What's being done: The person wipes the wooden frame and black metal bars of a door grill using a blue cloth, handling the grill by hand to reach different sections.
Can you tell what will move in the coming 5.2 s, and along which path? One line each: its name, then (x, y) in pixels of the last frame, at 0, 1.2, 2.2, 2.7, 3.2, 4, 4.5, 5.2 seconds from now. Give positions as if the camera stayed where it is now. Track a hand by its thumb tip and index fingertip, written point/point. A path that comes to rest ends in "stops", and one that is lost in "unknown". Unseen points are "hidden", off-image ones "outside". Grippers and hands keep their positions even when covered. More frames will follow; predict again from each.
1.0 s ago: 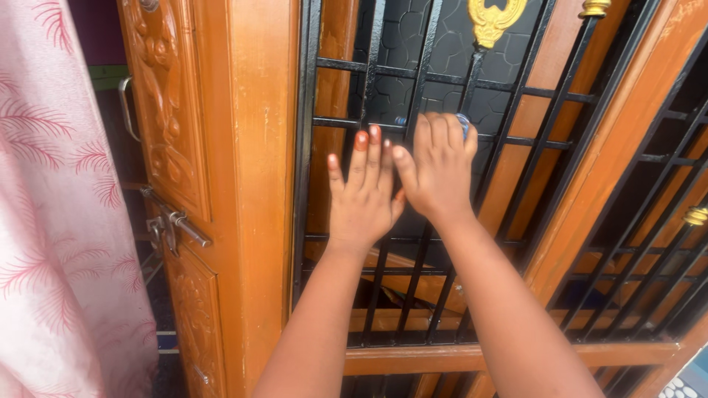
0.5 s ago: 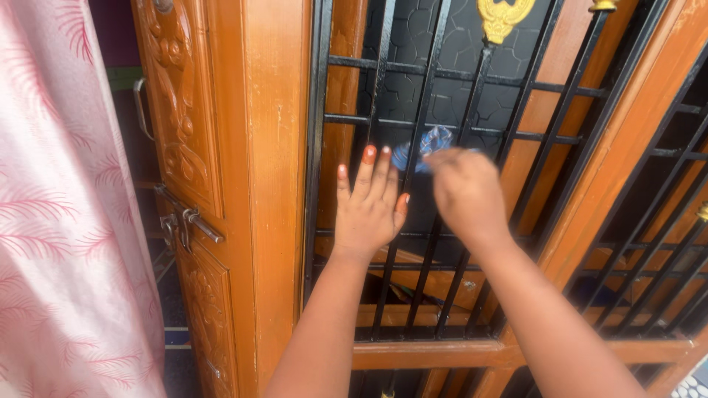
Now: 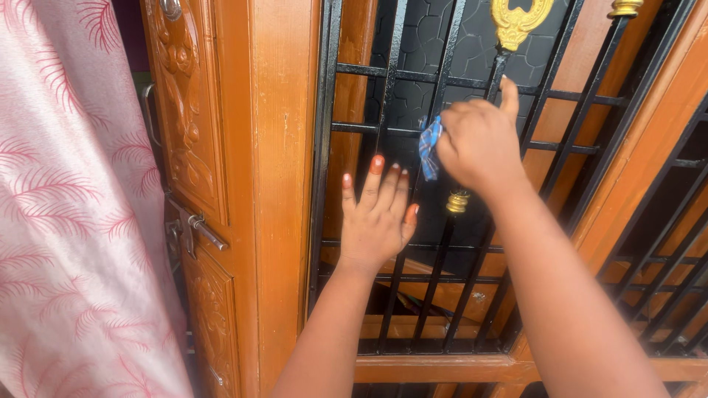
blue checked cloth: (433, 145) (402, 127) (394, 149) (357, 122) (356, 130) (385, 114) (383, 111) (360, 164)
left hand: (414, 204)/(401, 171) (428, 216)/(361, 162) (415, 207)/(359, 160) (409, 205)/(376, 186) (389, 196)/(374, 187) (352, 106)/(357, 56) (331, 109)/(333, 52) (316, 115)/(327, 59)
right hand: (449, 131)/(451, 131) (396, 160)/(408, 115) (406, 165)/(386, 150) (355, 128)/(353, 119) (353, 135)/(347, 114) (359, 138)/(357, 120) (347, 136)/(344, 111) (376, 180)/(350, 163)

